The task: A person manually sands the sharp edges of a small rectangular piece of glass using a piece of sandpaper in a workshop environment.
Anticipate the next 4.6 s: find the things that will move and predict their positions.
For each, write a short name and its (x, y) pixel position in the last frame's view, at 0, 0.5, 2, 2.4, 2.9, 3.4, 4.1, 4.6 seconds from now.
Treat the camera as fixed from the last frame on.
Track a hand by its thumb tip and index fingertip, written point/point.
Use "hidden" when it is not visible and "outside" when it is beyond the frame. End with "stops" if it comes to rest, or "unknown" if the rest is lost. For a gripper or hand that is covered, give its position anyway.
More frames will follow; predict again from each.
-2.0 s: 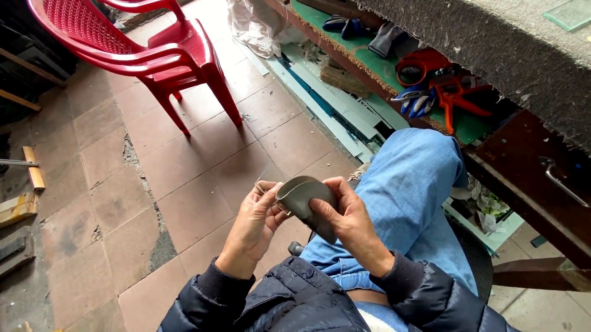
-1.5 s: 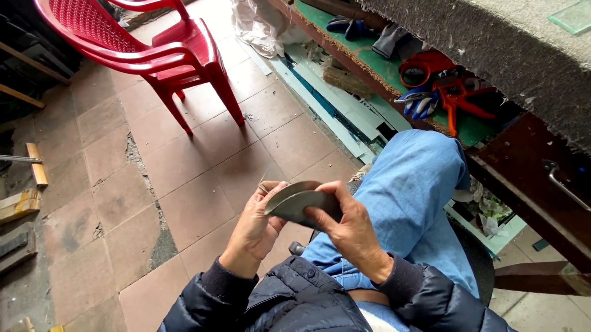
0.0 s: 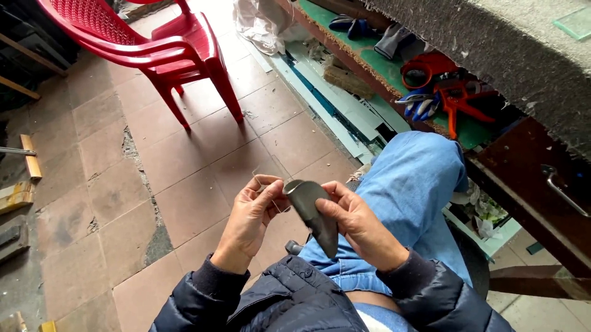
small clear rectangular glass piece: (274, 191) (282, 188) (285, 198) (287, 202) (305, 203) stops
folded dark gray sandpaper disc: (314, 213) (312, 213) (310, 215) (312, 213) (332, 209) (339, 214) stops
left hand: (279, 183)/(280, 181) (285, 186)/(288, 184) (294, 198)/(296, 198) (295, 203)/(297, 203) (311, 204)/(313, 200) (311, 205)/(311, 200) (310, 203)/(310, 199) (311, 209)/(310, 204)
right hand: (314, 202)/(312, 193) (313, 205)/(313, 193) (311, 206)/(310, 196) (313, 202)/(312, 193) (337, 191)/(328, 191) (347, 193)/(336, 196) stops

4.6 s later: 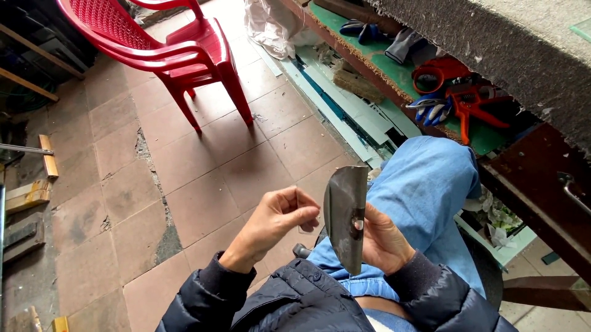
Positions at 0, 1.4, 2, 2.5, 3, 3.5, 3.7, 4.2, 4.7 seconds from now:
small clear rectangular glass piece: (312, 207) (307, 201) (301, 198) (294, 195) (285, 194) (286, 196) stops
folded dark gray sandpaper disc: (346, 218) (332, 207) (329, 206) (331, 207) (324, 216) (327, 214) (332, 208) (328, 211) (318, 223)
left hand: (321, 212)/(320, 207) (304, 205)/(306, 203) (298, 203)/(299, 202) (286, 195)/(294, 195) (286, 195)/(292, 193) (293, 197)/(295, 195) (288, 197)/(295, 194) (288, 195)/(296, 192) (292, 199)/(295, 200)
right hand: (355, 196)/(343, 198) (337, 192)/(331, 187) (334, 193)/(331, 186) (331, 194)/(328, 188) (324, 207)/(322, 197) (327, 205)/(325, 194) (334, 196)/(331, 188) (333, 202)/(330, 193) (319, 219)/(320, 203)

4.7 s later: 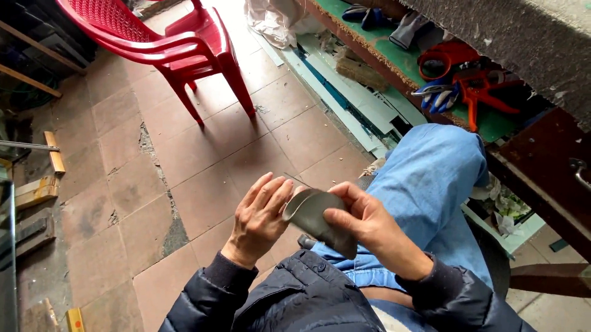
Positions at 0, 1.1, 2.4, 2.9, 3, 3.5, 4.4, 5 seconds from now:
small clear rectangular glass piece: (291, 193) (291, 192) (308, 196) (318, 203) (317, 203) (318, 207) (320, 204) (308, 195)
folded dark gray sandpaper disc: (322, 219) (328, 214) (349, 198) (347, 200) (347, 203) (349, 204) (352, 208) (347, 215)
left hand: (295, 195)/(298, 195) (295, 194)/(299, 190) (313, 205)/(314, 198) (323, 211)/(325, 201) (323, 212)/(325, 203) (324, 215)/(327, 206) (331, 210)/(330, 204) (312, 196)/(313, 194)
right hand: (323, 214)/(323, 198) (329, 204)/(327, 192) (357, 182)/(350, 178) (349, 181)/(340, 181) (349, 182)/(341, 183) (354, 183)/(346, 185) (360, 189)/(345, 192) (358, 199)/(341, 197)

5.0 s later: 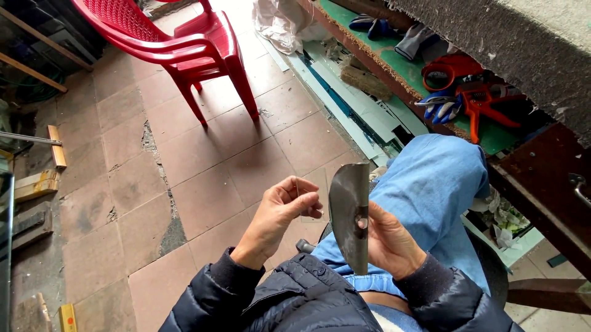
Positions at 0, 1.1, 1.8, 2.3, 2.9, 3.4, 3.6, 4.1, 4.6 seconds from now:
folded dark gray sandpaper disc: (350, 216) (333, 201) (346, 205) (352, 210) (355, 208) (351, 212) (352, 208) (351, 213) (345, 211)
left hand: (318, 195)/(318, 194) (328, 206)/(326, 194) (323, 208)/(325, 197) (320, 207)/(324, 199) (315, 207)/(322, 201) (314, 200)/(316, 196) (310, 200)/(315, 197) (307, 198)/(317, 194) (306, 195)/(316, 194)
right hand: (362, 201)/(344, 198) (338, 193)/(341, 183) (353, 187)/(347, 181) (356, 184)/(348, 181) (360, 184)/(350, 183) (356, 188)/(343, 185) (356, 184)/(346, 181) (357, 190)/(345, 184) (351, 193)/(343, 188)

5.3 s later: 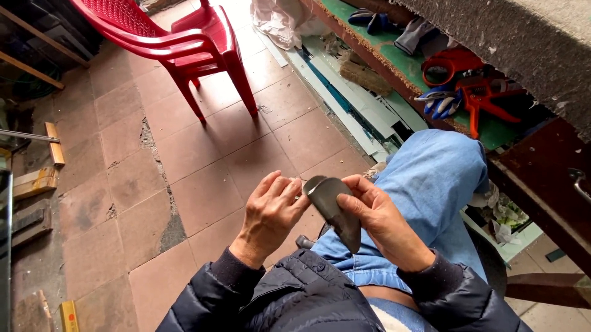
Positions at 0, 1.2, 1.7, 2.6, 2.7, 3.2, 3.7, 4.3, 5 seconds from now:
small clear rectangular glass piece: (303, 194) (315, 198) (325, 209) (319, 205) (320, 208) (314, 201) (305, 199) (310, 204) (309, 206)
folded dark gray sandpaper disc: (334, 209) (352, 216) (354, 217) (352, 222) (359, 218) (354, 219) (321, 219) (331, 203) (333, 205)
left hand: (302, 189)/(306, 193) (310, 193)/(316, 194) (323, 205)/(331, 203) (326, 215)/(327, 204) (329, 219)/(329, 207) (323, 201)/(323, 196) (312, 193)/(313, 191) (321, 211)/(321, 197) (325, 215)/(326, 204)
right hand: (335, 198)/(332, 189) (358, 192)/(343, 186) (361, 194)/(352, 193) (358, 199)/(355, 208) (364, 196)/(359, 204) (358, 195)/(358, 208) (328, 215)/(325, 203) (332, 202)/(336, 187) (337, 200)/(340, 187)

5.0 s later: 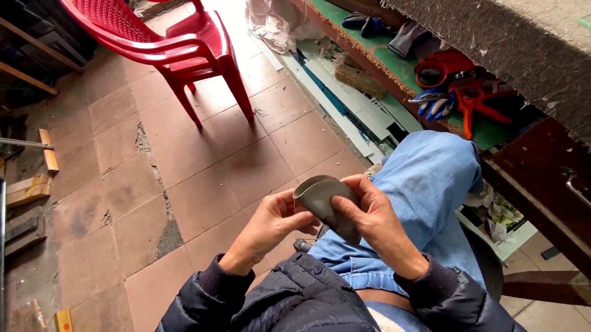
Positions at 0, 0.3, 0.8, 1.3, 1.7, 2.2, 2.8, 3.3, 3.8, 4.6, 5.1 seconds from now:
small clear rectangular glass piece: (306, 207) (300, 202) (299, 205) (289, 194) (286, 194) (289, 193) (303, 188) (309, 185) (314, 183) (307, 180) (313, 182)
folded dark gray sandpaper disc: (329, 206) (328, 212) (335, 212) (339, 207) (321, 204) (317, 207) (344, 208) (355, 203) (357, 205) (357, 208) (362, 206)
left hand: (321, 215)/(322, 205) (307, 211)/(309, 203) (306, 209)/(313, 202) (291, 184)/(295, 177) (291, 183)/(293, 176) (293, 183)/(296, 177) (296, 181)/(300, 172) (303, 184)/(307, 177) (306, 186)/(313, 179) (301, 181)/(306, 175) (306, 186)/(312, 179)
right hand: (333, 200)/(335, 188) (328, 202)/(327, 192) (336, 200)/(331, 193) (343, 192)/(339, 186) (322, 208)/(331, 193) (321, 214)/(327, 200) (349, 187)/(335, 188) (362, 189)/(351, 192) (368, 196)/(349, 194) (368, 198)/(347, 197) (373, 196)/(351, 192)

